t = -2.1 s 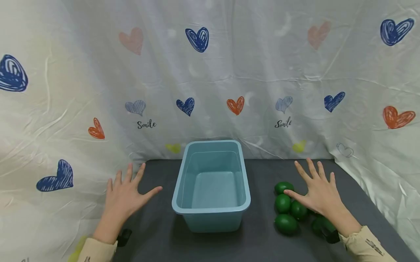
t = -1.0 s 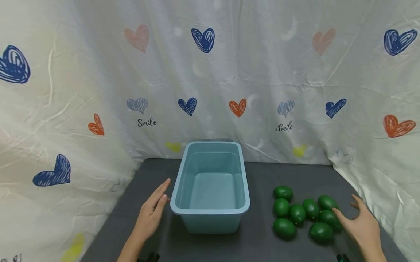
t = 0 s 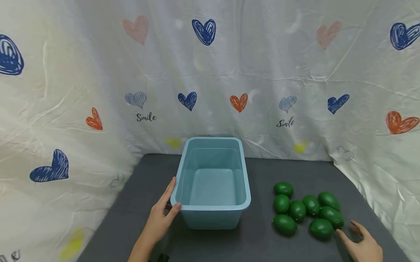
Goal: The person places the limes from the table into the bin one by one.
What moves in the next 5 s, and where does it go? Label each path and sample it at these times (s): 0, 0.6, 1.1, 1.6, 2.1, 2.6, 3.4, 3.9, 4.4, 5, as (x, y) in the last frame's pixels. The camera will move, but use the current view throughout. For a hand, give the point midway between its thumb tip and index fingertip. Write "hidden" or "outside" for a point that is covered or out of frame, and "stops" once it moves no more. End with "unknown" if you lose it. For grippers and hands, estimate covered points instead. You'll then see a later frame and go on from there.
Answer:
green lime: (331, 217) (331, 217) (330, 215) (331, 217) (333, 211) (325, 191) (293, 185) (275, 180) (263, 173) (248, 167)
right hand: (330, 224) (319, 216) (317, 214) (318, 215) (321, 209) (313, 190) (281, 184) (263, 179) (251, 175) (237, 170)

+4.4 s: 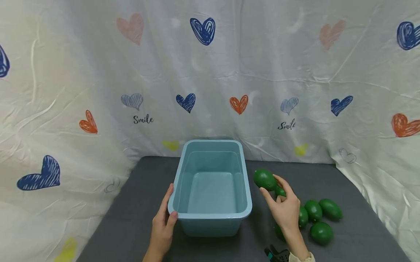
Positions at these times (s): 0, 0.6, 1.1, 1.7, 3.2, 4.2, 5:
green lime: (265, 180) (249, 174) (230, 187) (203, 195) stops
right hand: (252, 180) (238, 174) (229, 173) (236, 177) (288, 208) (285, 227) (273, 225)

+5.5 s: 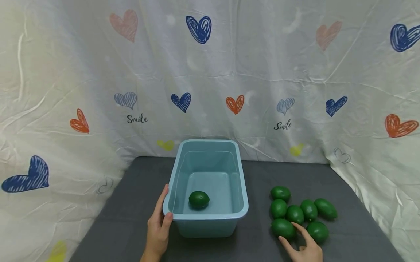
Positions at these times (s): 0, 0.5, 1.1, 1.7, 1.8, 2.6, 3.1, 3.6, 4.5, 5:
green lime: (283, 229) (287, 217) (281, 205) (269, 198) (268, 197) (258, 188) (250, 187) (237, 188) (227, 191) (215, 190)
right hand: (272, 224) (274, 216) (270, 202) (258, 196) (257, 195) (249, 188) (242, 187) (231, 187) (221, 188) (228, 188)

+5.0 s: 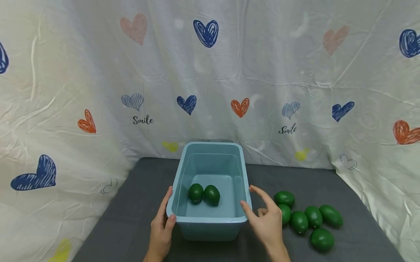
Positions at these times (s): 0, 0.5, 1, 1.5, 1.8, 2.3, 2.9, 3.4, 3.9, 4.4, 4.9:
green lime: (299, 222) (299, 222) (299, 222) (300, 221) (299, 222) (300, 221) (297, 221) (296, 221) (298, 221) (298, 218) (292, 205)
right hand: (232, 191) (260, 189) (278, 198) (280, 210) (277, 214) (281, 217) (283, 218) (283, 219) (285, 219) (284, 216) (277, 201)

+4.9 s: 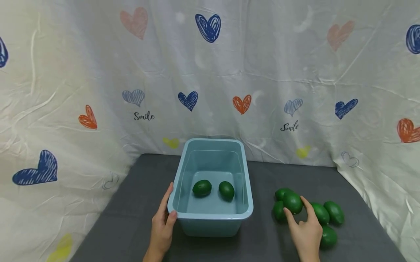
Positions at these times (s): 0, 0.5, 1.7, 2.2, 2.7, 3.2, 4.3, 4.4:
green lime: (293, 202) (285, 193) (260, 182) (247, 183) (241, 188) (207, 192) stops
right hand: (278, 199) (271, 190) (247, 181) (234, 182) (228, 186) (231, 186) (284, 197) (284, 198)

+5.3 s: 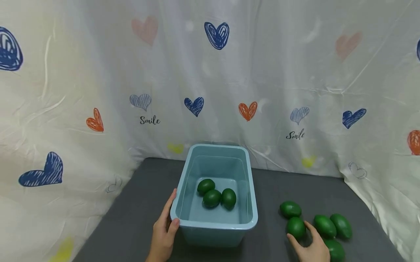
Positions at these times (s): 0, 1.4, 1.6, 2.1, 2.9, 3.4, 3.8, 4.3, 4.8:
green lime: hidden (294, 228) (296, 227) (295, 223) (293, 210) (284, 199) (277, 193) (269, 190) (256, 188)

